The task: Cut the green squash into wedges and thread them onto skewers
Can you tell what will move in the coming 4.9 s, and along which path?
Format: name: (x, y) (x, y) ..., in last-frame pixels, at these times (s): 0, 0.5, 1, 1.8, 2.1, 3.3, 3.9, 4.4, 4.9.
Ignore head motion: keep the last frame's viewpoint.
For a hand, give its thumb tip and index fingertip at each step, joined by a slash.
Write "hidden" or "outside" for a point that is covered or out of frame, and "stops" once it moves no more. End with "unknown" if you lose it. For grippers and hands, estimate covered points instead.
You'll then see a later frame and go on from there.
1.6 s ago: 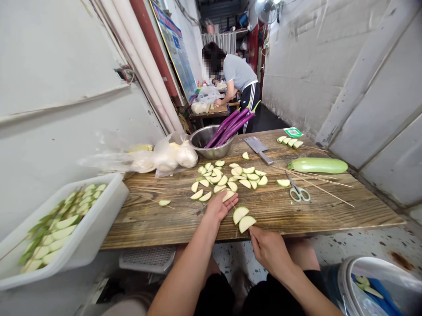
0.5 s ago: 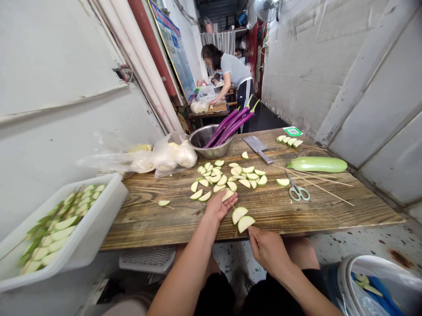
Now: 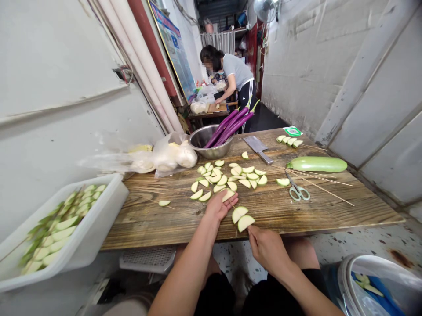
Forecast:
bamboo skewer with squash wedges: (243, 219) (241, 216) (239, 215) (238, 212) (237, 211) (234, 207) (236, 199) (235, 197) (240, 196)
green squash wedge: (228, 195) (228, 195) (228, 195) (228, 196) (228, 195) (228, 195) (231, 187) (229, 185) (235, 184)
left hand: (227, 190)/(228, 190) (227, 190)/(228, 189) (228, 191)/(229, 190) (227, 191)/(229, 190) (228, 191)/(229, 190) (228, 191)/(232, 189) (230, 190)/(235, 190) (238, 197)/(239, 195) (242, 198)/(244, 199)
right hand: (252, 232)/(248, 236) (250, 230)/(246, 233) (248, 228)/(246, 232) (245, 224)/(244, 228) (245, 224)/(243, 227) (242, 220)/(240, 223) (242, 216)/(239, 214) (244, 218)/(239, 215) (246, 217)/(241, 218)

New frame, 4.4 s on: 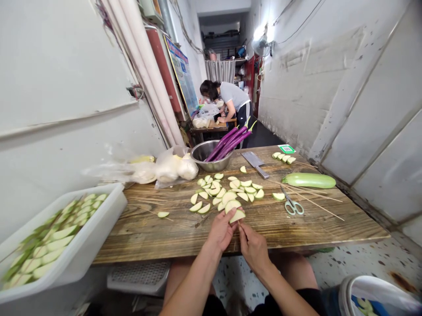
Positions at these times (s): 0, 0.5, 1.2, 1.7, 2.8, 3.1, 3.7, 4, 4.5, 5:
bamboo skewer with squash wedges: (234, 209) (238, 209) (236, 214) (237, 214) (245, 213) (241, 214) (241, 213) (241, 214) (237, 227) (236, 229)
green squash wedge: (229, 197) (234, 196) (228, 199) (231, 199) (239, 202) (235, 204) (235, 204) (235, 205) (229, 218) (230, 219)
green squash wedge: hidden hidden hidden hidden hidden hidden hidden (210, 197) (220, 204) (221, 205)
left hand: (236, 209)/(238, 207) (241, 210)/(242, 211) (235, 201)/(237, 201) (238, 202)/(240, 203) (221, 202)/(222, 197) (205, 214)/(210, 206) (206, 205)/(209, 197) (209, 198)/(208, 195) (218, 203)/(220, 202) (218, 205)/(220, 203)
right hand: (242, 230)/(237, 228) (244, 230)/(239, 230) (242, 233)/(237, 233) (242, 233)/(236, 233) (251, 231)/(246, 229) (249, 229)/(245, 232) (250, 230)/(245, 232) (250, 232)/(245, 232) (249, 245)/(244, 243) (249, 245)/(245, 246)

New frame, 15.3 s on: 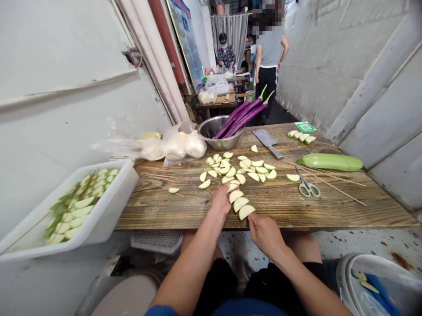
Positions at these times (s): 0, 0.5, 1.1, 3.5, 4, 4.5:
green squash wedge: (204, 184) (204, 184) (204, 184) (204, 184) (207, 183) (203, 175)

